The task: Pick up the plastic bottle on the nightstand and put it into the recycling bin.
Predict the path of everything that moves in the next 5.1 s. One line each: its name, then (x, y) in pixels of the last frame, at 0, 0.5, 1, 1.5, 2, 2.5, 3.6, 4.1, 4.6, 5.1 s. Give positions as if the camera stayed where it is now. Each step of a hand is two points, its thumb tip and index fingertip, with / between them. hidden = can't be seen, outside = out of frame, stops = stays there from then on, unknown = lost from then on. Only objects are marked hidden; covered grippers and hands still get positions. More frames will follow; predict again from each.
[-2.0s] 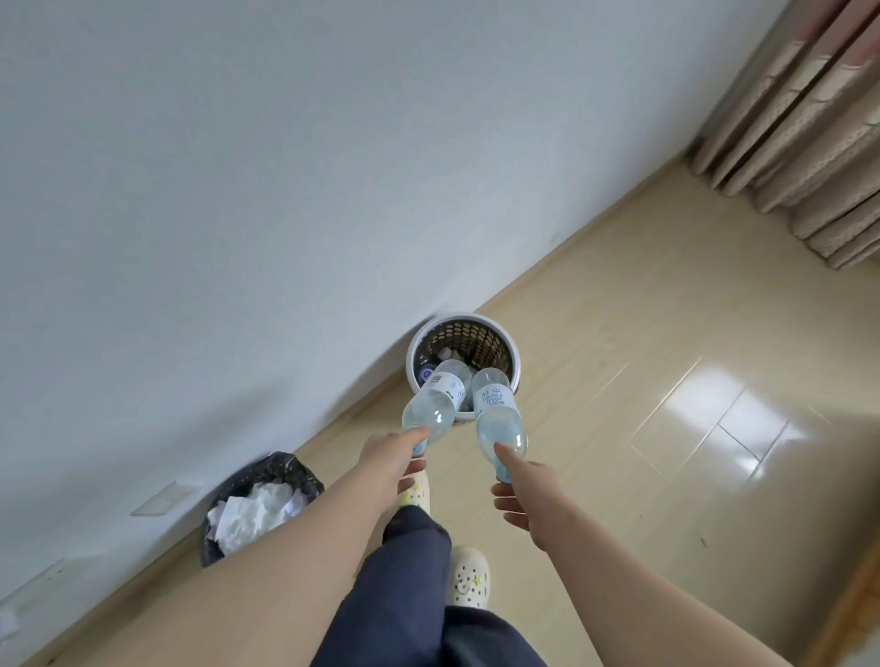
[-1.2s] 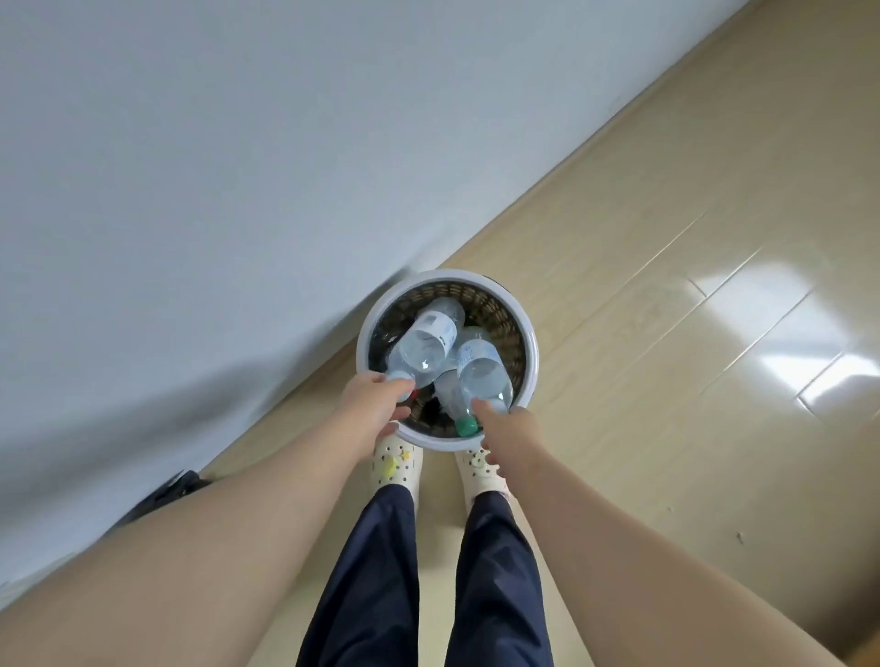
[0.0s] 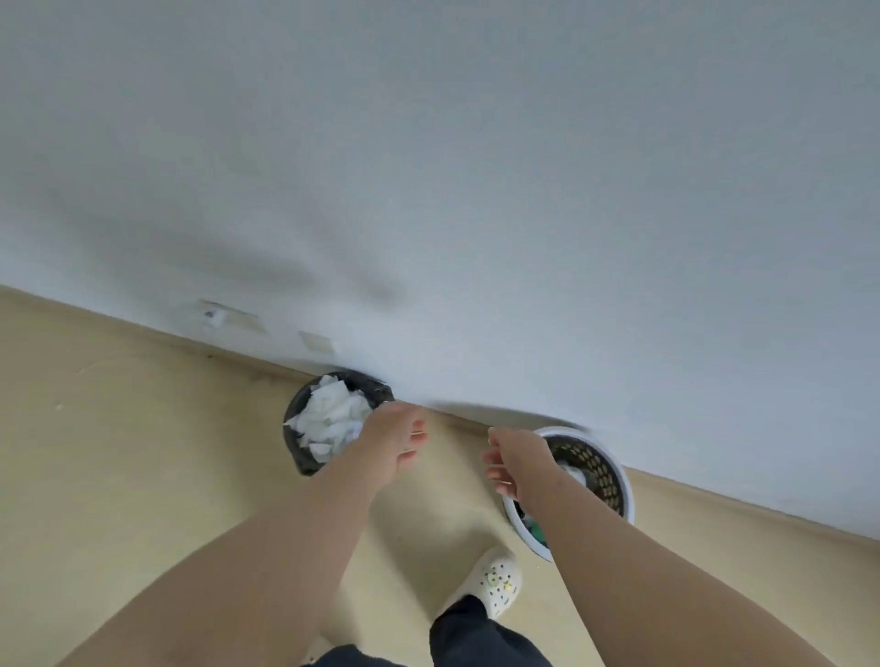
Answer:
left hand: (417, 414)/(422, 414) outside outside unknown
right hand: (492, 440)/(490, 444) outside outside outside unknown

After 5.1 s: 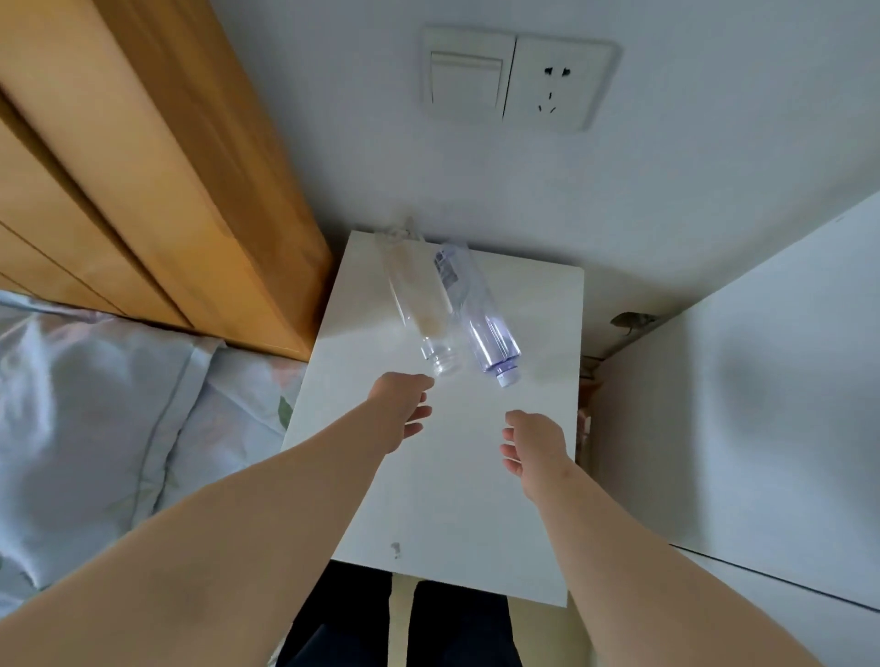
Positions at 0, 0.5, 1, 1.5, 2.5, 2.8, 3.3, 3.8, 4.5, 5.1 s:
large clear bottle with yellowish label: (417, 296) (416, 289) (409, 352) (253, 510) outside hidden hidden hidden hidden hidden
slim purple-tinted plastic bottle: (478, 311) (475, 307) (464, 346) (322, 473) outside hidden hidden hidden hidden hidden
left hand: (431, 382)/(429, 388) (465, 341)/(457, 353) (428, 400)/(418, 419) (270, 560)/(291, 575) outside unknown
right hand: (509, 427)/(514, 428) (483, 375)/(490, 374) (459, 414)/(465, 422) (342, 546)/(360, 554) outside unknown

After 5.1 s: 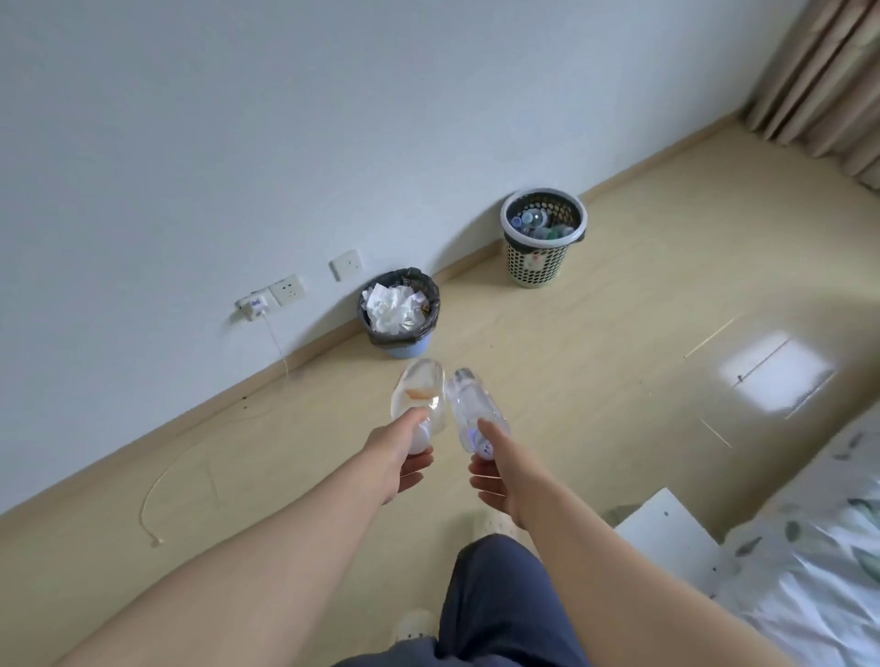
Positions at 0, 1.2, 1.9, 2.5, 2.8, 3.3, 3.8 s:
large clear bottle with yellowish label: (419, 399) (555, 118) (541, 164) (549, 191) (549, 199) (541, 189) (525, 195)
slim purple-tinted plastic bottle: (477, 411) (586, 135) (571, 182) (569, 204) (571, 208) (559, 194) (554, 193)
left hand: (431, 408)/(429, 434) (554, 117)/(549, 137) (545, 171)/(545, 180) (551, 204)/(534, 210) (552, 214)/(538, 221) (531, 201)/(520, 204) (530, 212)/(517, 217)
right hand: (473, 421)/(468, 455) (586, 135)/(588, 148) (570, 190)/(575, 189) (568, 214)/(567, 222) (572, 217)/(573, 227) (565, 207)/(568, 207) (546, 211)/(546, 207)

